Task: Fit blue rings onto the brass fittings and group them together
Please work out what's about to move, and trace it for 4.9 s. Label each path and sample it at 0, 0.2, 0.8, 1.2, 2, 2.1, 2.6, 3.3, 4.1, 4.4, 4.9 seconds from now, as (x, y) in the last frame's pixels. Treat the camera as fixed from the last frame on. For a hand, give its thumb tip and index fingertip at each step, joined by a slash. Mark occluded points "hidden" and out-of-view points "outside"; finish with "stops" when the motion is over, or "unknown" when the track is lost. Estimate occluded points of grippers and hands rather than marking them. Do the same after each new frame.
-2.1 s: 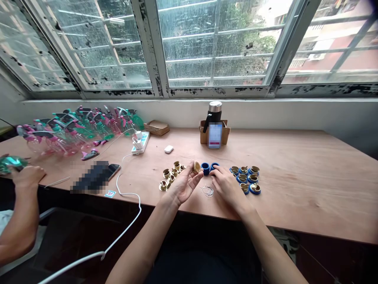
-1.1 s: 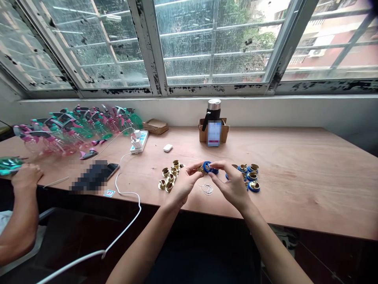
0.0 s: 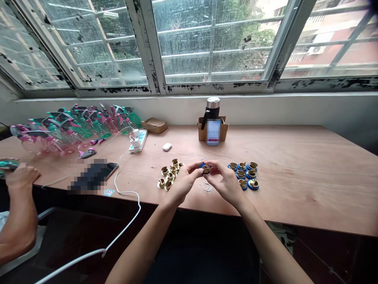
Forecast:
brass fitting: (206, 169) (204, 169) (207, 175) (208, 172) (209, 169) (209, 169) (208, 168) (209, 168) (204, 167) (192, 160) (189, 170)
blue ring: (205, 167) (204, 169) (207, 172) (208, 169) (209, 169) (209, 168) (208, 168) (209, 168) (207, 167) (191, 160) (189, 173)
left hand: (207, 170)/(210, 162) (204, 165)/(207, 159) (207, 170)/(209, 164) (206, 167)/(209, 171) (211, 171)/(213, 169) (211, 171)/(212, 168) (207, 167)/(210, 170) (210, 169)/(212, 169) (212, 174)/(207, 167) (195, 160)/(195, 162) (194, 160)/(193, 164)
right hand: (205, 175)/(204, 164) (205, 174)/(203, 165) (210, 173)/(207, 170) (212, 169)/(209, 166) (214, 170)/(212, 165) (212, 172)/(210, 165) (210, 172)/(210, 165) (211, 171)/(211, 166) (211, 171)/(212, 165) (209, 181)/(207, 181) (209, 182)/(208, 185)

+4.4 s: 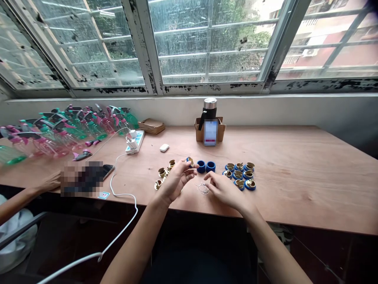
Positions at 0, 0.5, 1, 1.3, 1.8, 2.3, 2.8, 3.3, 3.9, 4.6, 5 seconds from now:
brass fitting: (189, 162) (187, 172) (193, 178) (196, 179) (196, 184) (196, 181) (195, 176) (198, 181) (204, 176) (205, 181) (205, 185)
blue ring: (188, 161) (187, 175) (192, 177) (194, 178) (195, 184) (194, 181) (193, 175) (198, 176) (204, 176) (206, 182) (205, 186)
thin white gasket ring: hidden hidden hidden hidden hidden hidden (205, 175) (204, 176) (210, 177) (209, 183) (208, 186)
left hand: (192, 161)/(192, 164) (191, 162)/(190, 166) (202, 168)/(200, 173) (205, 178)/(204, 179) (203, 188)/(201, 187) (204, 182)/(203, 181) (208, 172)/(203, 180) (206, 172)/(204, 174) (213, 187)/(210, 172) (211, 195)/(209, 178) (208, 201)/(208, 183)
right hand: (207, 182)/(205, 182) (206, 183)/(206, 186) (206, 181)/(208, 186) (205, 180)/(209, 186) (208, 188)/(211, 192) (209, 181)/(213, 187) (207, 172)/(211, 179) (204, 174)/(208, 181) (212, 178)/(214, 181) (212, 188)/(216, 190) (212, 191)/(213, 197)

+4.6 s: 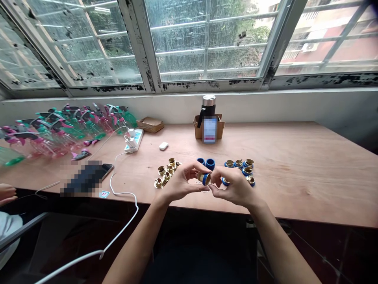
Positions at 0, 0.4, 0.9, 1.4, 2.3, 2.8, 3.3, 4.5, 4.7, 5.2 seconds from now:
brass fitting: (204, 178) (205, 182) (203, 182) (203, 175) (251, 155) (256, 169) stops
blue ring: (205, 179) (205, 182) (203, 182) (201, 175) (253, 157) (257, 171) stops
brass fitting: hidden hidden hidden hidden hidden (172, 162) (171, 156) (191, 165) (193, 166) (196, 170)
blue ring: hidden hidden hidden hidden (210, 162) (210, 162) (210, 162) (211, 162) (209, 161) (199, 169)
left hand: (210, 192)/(208, 175) (207, 198)/(207, 180) (205, 199)/(207, 178) (202, 185)/(202, 171) (179, 158)/(177, 158) (178, 160)/(179, 163) (169, 150)/(172, 152) (192, 163)/(196, 159) (197, 166)/(197, 161) (196, 162)/(205, 165)
right hand: (211, 185)/(215, 187) (211, 188)/(212, 193) (208, 189)/(209, 188) (207, 182)/(207, 183) (246, 156)/(248, 150) (254, 170)/(254, 166) (256, 161)/(258, 162) (213, 169)/(207, 168) (211, 166)/(207, 165) (201, 175)/(198, 163)

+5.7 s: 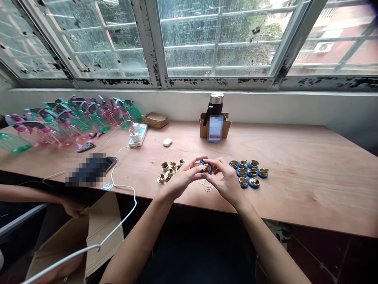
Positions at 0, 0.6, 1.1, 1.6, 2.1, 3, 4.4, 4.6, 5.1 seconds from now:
brass fitting: (206, 168) (206, 170) (206, 172) (206, 175) (210, 168) (206, 173) (199, 156) (199, 156) (200, 172)
blue ring: (206, 167) (206, 168) (207, 169) (208, 170) (210, 167) (206, 171) (199, 159) (198, 159) (200, 173)
thin white gasket ring: hidden hidden hidden hidden hidden hidden (208, 184) (209, 182) (211, 169)
left hand: (207, 167)/(210, 159) (205, 163)/(207, 168) (207, 166)/(210, 167) (209, 169)/(212, 170) (206, 162)/(208, 172) (206, 163)/(201, 177) (198, 155)/(200, 152) (196, 154)/(201, 154) (207, 164)/(207, 165)
right hand: (204, 173)/(203, 161) (211, 170)/(208, 163) (209, 173)/(209, 166) (210, 175)/(214, 172) (214, 167)/(217, 161) (211, 174)/(208, 167) (211, 185)/(213, 188) (212, 182)/(214, 187) (215, 164)/(217, 172)

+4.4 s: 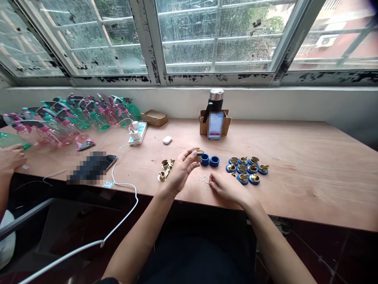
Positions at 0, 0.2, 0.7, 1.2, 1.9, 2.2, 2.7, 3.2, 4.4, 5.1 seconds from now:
brass fitting: (199, 153) (198, 153) (200, 168) (199, 168) (203, 164) (206, 165) (208, 168) (210, 173) (212, 178) (243, 170)
blue ring: (199, 155) (198, 155) (200, 170) (197, 168) (203, 166) (206, 163) (209, 168) (209, 172) (209, 174) (240, 169)
thin white gasket ring: (208, 181) (209, 179) (211, 166) (209, 165) (212, 166) (210, 167) (211, 168) (211, 173) (211, 176) hidden
left hand: (198, 151)/(200, 149) (196, 151)/(201, 151) (207, 161)/(207, 162) (212, 164)/(207, 169) (205, 157)/(206, 165) (212, 163)/(210, 162) (216, 179)/(212, 164) (210, 186)/(212, 169) (211, 181)/(212, 176) (216, 173)/(205, 176)
right hand: (211, 181)/(213, 185) (212, 178)/(214, 184) (215, 161)/(217, 168) (212, 162)/(212, 167) (217, 164)/(217, 166) (213, 169)/(214, 173) (212, 172)/(215, 175) (214, 179)/(216, 186) (215, 173)/(215, 176) (205, 180)/(200, 172)

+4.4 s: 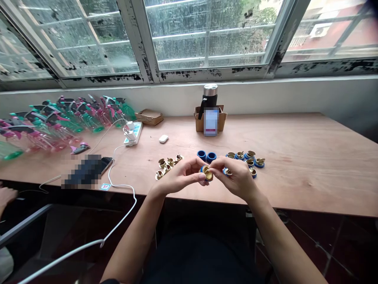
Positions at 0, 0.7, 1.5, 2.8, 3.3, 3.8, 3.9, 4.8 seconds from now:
brass fitting: (207, 174) (238, 165) (262, 157) hidden (261, 171) stops
blue ring: (204, 171) (236, 165) (261, 159) hidden (261, 174) stops
brass fitting: hidden hidden hidden (177, 158) (179, 157) (182, 152) (183, 151) (196, 159)
left hand: (207, 177)/(209, 172) (212, 170)/(202, 173) (174, 153)/(174, 151) (176, 158)/(183, 161) (177, 158)/(184, 158) (185, 155)/(185, 150) (186, 152)/(184, 147) (195, 165)/(196, 151)
right hand: (211, 170)/(211, 172) (202, 177)/(197, 169) (255, 158)/(261, 159) unknown

